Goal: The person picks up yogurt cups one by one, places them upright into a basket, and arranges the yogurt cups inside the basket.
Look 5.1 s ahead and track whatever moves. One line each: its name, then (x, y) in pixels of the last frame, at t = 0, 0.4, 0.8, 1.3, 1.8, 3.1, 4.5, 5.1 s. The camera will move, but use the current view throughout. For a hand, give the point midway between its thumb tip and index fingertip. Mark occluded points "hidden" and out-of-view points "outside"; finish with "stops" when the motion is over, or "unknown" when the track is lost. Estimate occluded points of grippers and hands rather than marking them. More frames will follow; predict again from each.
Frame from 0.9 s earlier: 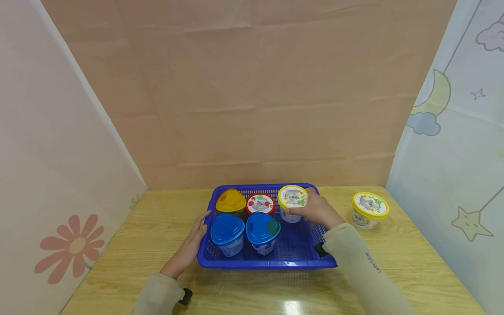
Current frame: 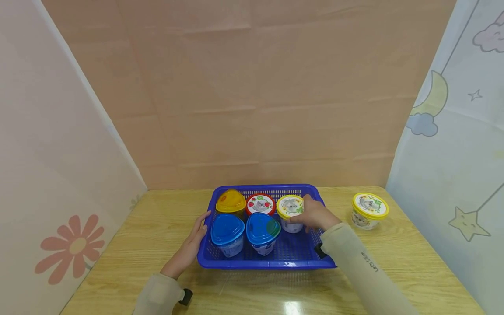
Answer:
right hand: (301, 213) (303, 212) (304, 214) (304, 212) (305, 213) (344, 198) (379, 212) (382, 210)

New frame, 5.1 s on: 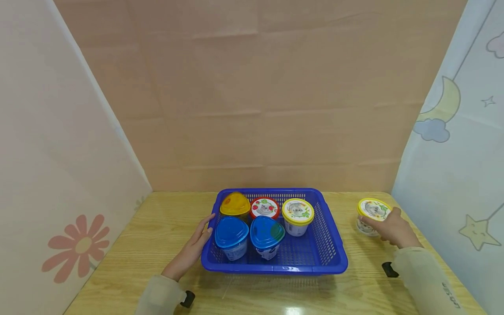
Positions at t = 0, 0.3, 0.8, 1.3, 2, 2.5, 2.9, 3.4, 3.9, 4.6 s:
white yogurt cup with yellow rim: (373, 215) (372, 215) (372, 216) (370, 216) (367, 207) (364, 203) (359, 202) (352, 203) (340, 210) (321, 219)
right hand: (388, 215) (389, 215) (387, 217) (384, 216) (381, 208) (379, 205) (373, 205) (365, 207) (352, 211) (331, 220)

